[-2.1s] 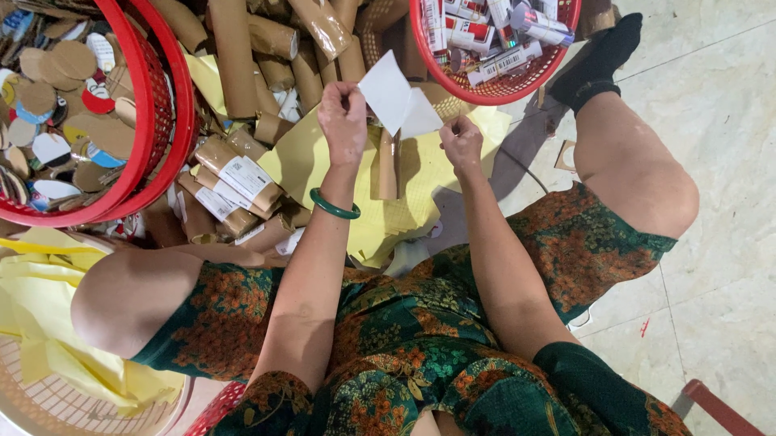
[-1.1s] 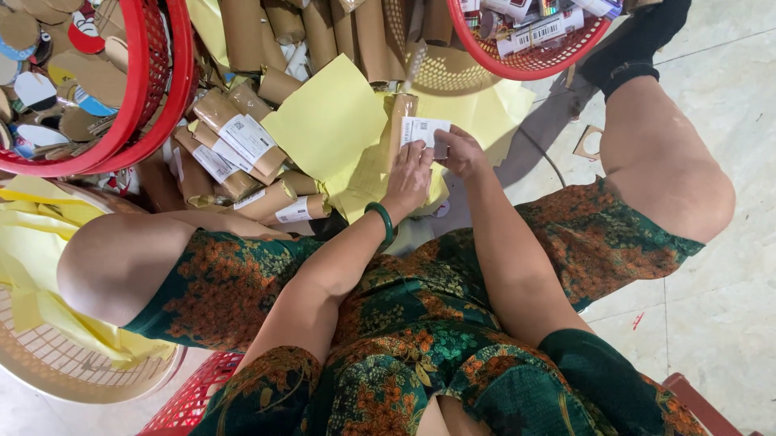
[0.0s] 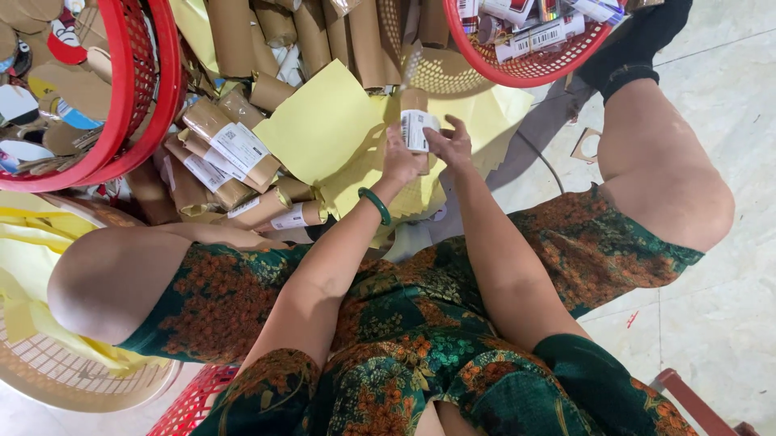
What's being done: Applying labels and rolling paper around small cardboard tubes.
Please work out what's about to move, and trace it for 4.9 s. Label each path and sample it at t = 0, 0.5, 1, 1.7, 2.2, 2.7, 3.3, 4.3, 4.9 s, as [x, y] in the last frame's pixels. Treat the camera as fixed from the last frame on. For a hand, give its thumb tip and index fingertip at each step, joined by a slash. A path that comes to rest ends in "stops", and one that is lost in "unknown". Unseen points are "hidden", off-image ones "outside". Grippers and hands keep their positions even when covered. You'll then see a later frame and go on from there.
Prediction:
taped brown cardboard tube: [415, 127] [424, 119] [400, 99] [367, 72] [327, 77] [239, 91] stops
white shipping label: [418, 130] [423, 122] [398, 103] [366, 73] [326, 80] [236, 91] stops
brown cardboard tube: [367, 51] [367, 51] [367, 51] [367, 51] [367, 51] [367, 51] [367, 51] [400, 108] [486, 136]
left hand: [425, 152]/[395, 117] [424, 125]/[423, 121] [419, 114]/[407, 114] [383, 111]/[372, 114] [344, 117]/[352, 122] [304, 127]/[309, 125] [378, 120]/[381, 111] [422, 126]/[402, 120] [415, 123]/[406, 114]
right hand: [427, 129]/[440, 122] [441, 99]/[424, 99] [436, 114]/[424, 112] [453, 109]/[439, 107] [418, 122]/[412, 119] [394, 127]/[389, 124] [407, 116]/[400, 111] [453, 126]/[448, 128] [468, 35]/[465, 34]

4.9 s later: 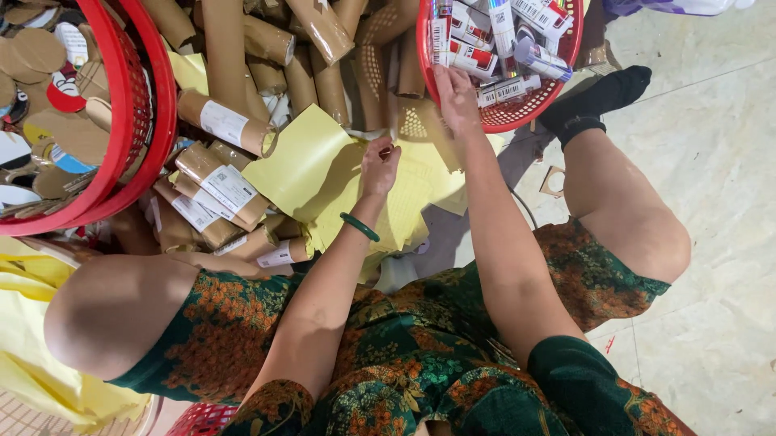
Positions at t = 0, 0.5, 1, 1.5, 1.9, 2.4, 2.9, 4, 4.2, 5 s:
small shiny product box: [440, 36] [420, 92] [422, 120] [434, 137] [428, 136] [389, 123] [383, 147] [407, 111] [413, 101] [437, 99]
white shipping label: [439, 40] [420, 97] [421, 121] [435, 139] [443, 127] [468, 91] stops
yellow grid paper sheet: hidden hidden hidden hidden hidden [402, 203] [397, 203] [398, 170] [400, 165] [403, 74]
left hand: [398, 147]/[389, 139] [423, 111]/[427, 99] [422, 132]/[421, 133] [437, 154]/[435, 143] [430, 156]/[411, 107] [388, 137]/[379, 127] [380, 159]/[372, 153] [391, 126]/[406, 128] [403, 122]/[405, 108] [411, 124]/[413, 109]
right hand: [441, 67]/[439, 67] [447, 124]/[435, 121] [428, 137]/[432, 131] [483, 101]/[495, 90] [452, 120]/[458, 123] [487, 103]/[488, 98] [413, 237]/[388, 193] [413, 137]/[422, 128] [419, 126]/[431, 105] [443, 118]/[422, 102]

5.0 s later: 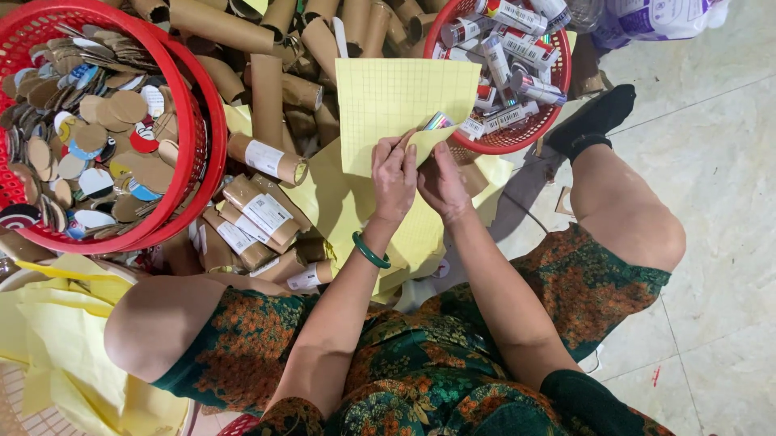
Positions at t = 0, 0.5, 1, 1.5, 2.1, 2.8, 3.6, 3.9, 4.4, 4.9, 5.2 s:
brown cardboard tube: [473, 177] [473, 177] [473, 177] [473, 177] [473, 177] [461, 164] [454, 156] [453, 155] [447, 154] [439, 171] [426, 173]
yellow grid paper sheet: [400, 107] [412, 120] [416, 142] [414, 146] [401, 141] [419, 161] [404, 169] [403, 166] [401, 185] [405, 179] [396, 188]
left hand: [412, 150]/[412, 136] [406, 144]/[399, 163] [404, 147]/[399, 128] [390, 140]/[396, 128] [407, 144]/[408, 138] [412, 170]/[409, 146] [411, 186]/[390, 163] [411, 182]/[398, 169] [414, 163]/[407, 157] [405, 195]/[396, 174] [404, 202]/[395, 183]
right hand: [442, 144]/[423, 132] [431, 153]/[427, 127] [425, 150]/[425, 126] [436, 145]/[437, 120] [416, 155]/[415, 138] [429, 154]/[424, 147] [460, 181]/[481, 158] [456, 190]/[472, 166] [421, 181]/[431, 138] [417, 194]/[409, 145] [406, 203]/[387, 171]

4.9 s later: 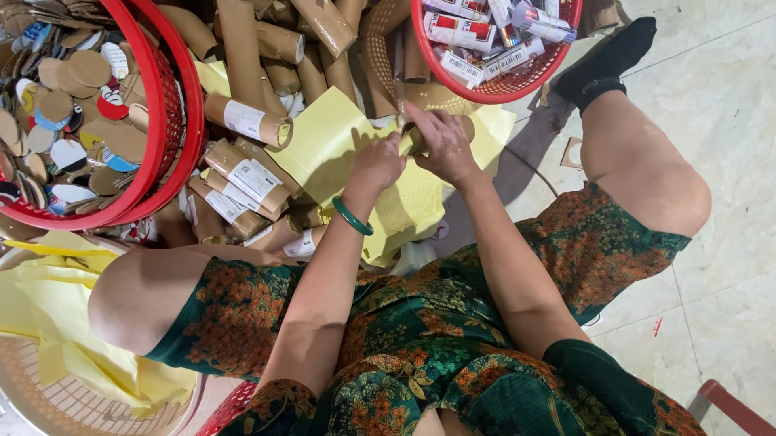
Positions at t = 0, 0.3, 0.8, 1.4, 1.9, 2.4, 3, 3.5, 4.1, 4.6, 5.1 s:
brown cardboard tube: [439, 132] [426, 135] [398, 137] [402, 128] [409, 135] [409, 138] [411, 140] [403, 137] [385, 156] [371, 171] [371, 171]
white shipping label: [461, 69] [461, 69] [461, 69] [461, 69] [461, 69] [461, 69] [461, 69] [461, 69] [453, 62] [400, 103] [389, 109]
yellow grid paper sheet: [404, 140] [395, 151] [380, 169] [406, 125] [415, 124] [415, 125] [415, 136] [405, 138] [389, 135] hidden hidden
left hand: [404, 158]/[395, 136] [405, 165]/[395, 145] [386, 143]/[395, 136] [394, 125]/[400, 118] [411, 132]/[404, 118] [414, 127]/[409, 116] [408, 145]/[408, 122] [395, 150]/[400, 127] [393, 184]/[399, 147] [418, 113]/[409, 97] [391, 95]/[394, 97]
right hand: [417, 157]/[407, 103] [406, 167]/[384, 133] [413, 181]/[390, 136] [414, 143]/[414, 135] [414, 135]/[420, 119] [414, 135]/[421, 132] [421, 137]/[427, 127] [425, 122]/[429, 119] [464, 88]/[473, 71] [428, 117]/[426, 119] [423, 121]/[425, 122]

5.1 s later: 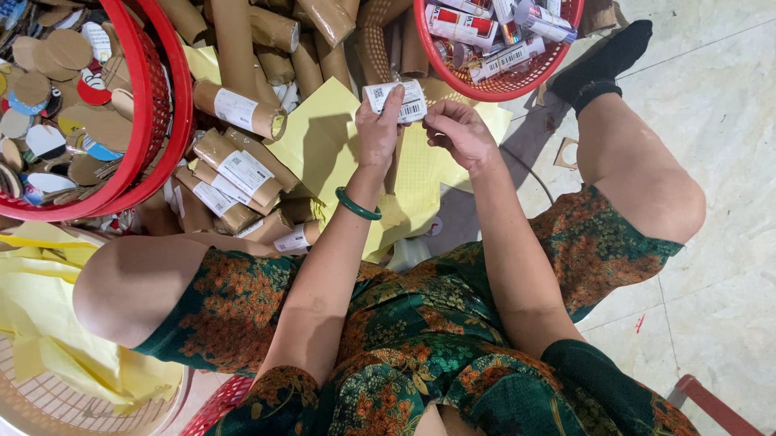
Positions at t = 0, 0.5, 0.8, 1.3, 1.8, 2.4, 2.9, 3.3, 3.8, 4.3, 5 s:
brown cardboard tube: [392, 170] [392, 170] [392, 170] [392, 170] [392, 170] [392, 170] [392, 170] [392, 170] [400, 125] [414, 142] [400, 144]
white shipping label: [396, 102] [422, 98] [434, 107] [423, 107] [413, 107] [358, 99] [415, 133] [405, 154] [410, 156] [416, 151] [409, 141]
white label backing paper: hidden hidden hidden hidden [428, 95] [455, 127] hidden hidden hidden hidden hidden
left hand: [399, 88]/[401, 90] [404, 93]/[369, 76] [426, 111]/[423, 106] [423, 113]/[421, 109] [385, 105]/[388, 105] [345, 96]/[348, 96] [368, 114]/[372, 109] [370, 135]/[372, 133] [403, 183]/[387, 140] [414, 177]/[398, 152] [418, 155]/[418, 161]
right hand: [429, 115]/[431, 117] [433, 113]/[434, 114] [434, 111]/[433, 114] [434, 115]/[437, 112] [439, 121]/[442, 120] [468, 131]/[476, 133] [428, 130]/[426, 130] [416, 156]/[413, 151] [419, 161]/[418, 156] [417, 147]/[423, 142] [424, 112]/[421, 105]

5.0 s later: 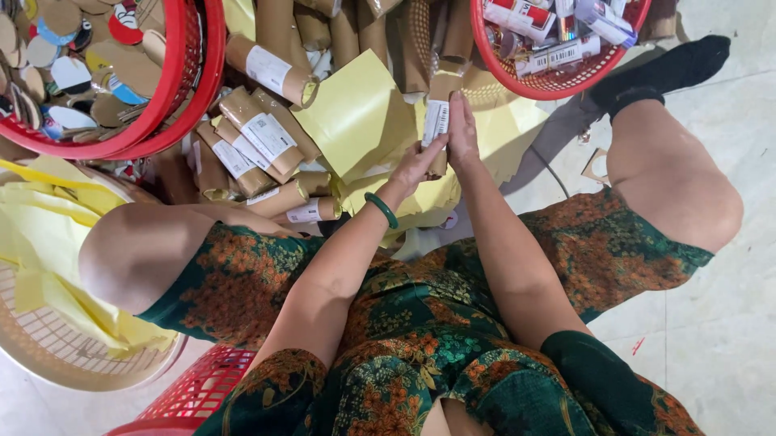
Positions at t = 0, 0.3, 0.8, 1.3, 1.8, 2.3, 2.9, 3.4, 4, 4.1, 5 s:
brown cardboard tube: [438, 122] [437, 123] [280, 51] [274, 85] [307, 104] stops
white shipping label: [435, 124] [437, 121] [281, 52] [275, 85] [311, 109] stops
taped brown cardboard tube: outside outside outside outside outside outside [377, 50] [393, 66] [391, 65] [385, 60] [385, 60]
yellow paper sheet: hidden hidden hidden hidden [380, 117] [380, 117] [430, 119] [456, 117] [454, 116] [449, 105] [450, 121]
left hand: [445, 139]/[441, 146] [436, 149]/[437, 143] [300, 84]/[309, 75] [304, 88]/[308, 93] [371, 52]/[368, 57] outside [398, 92]/[389, 94] [415, 122]/[382, 111] [424, 108]/[415, 96] [414, 103]/[407, 91] [425, 56]/[451, 63]
right hand: [458, 95]/[453, 88] [448, 69]/[452, 63] [451, 89]/[443, 88] [407, 107]/[404, 101] [414, 104]/[411, 99] [443, 97]/[442, 91] [427, 129]/[437, 125] [484, 139]/[485, 139] [511, 133]/[514, 132] [535, 118]/[536, 120] [450, 101]/[454, 97]

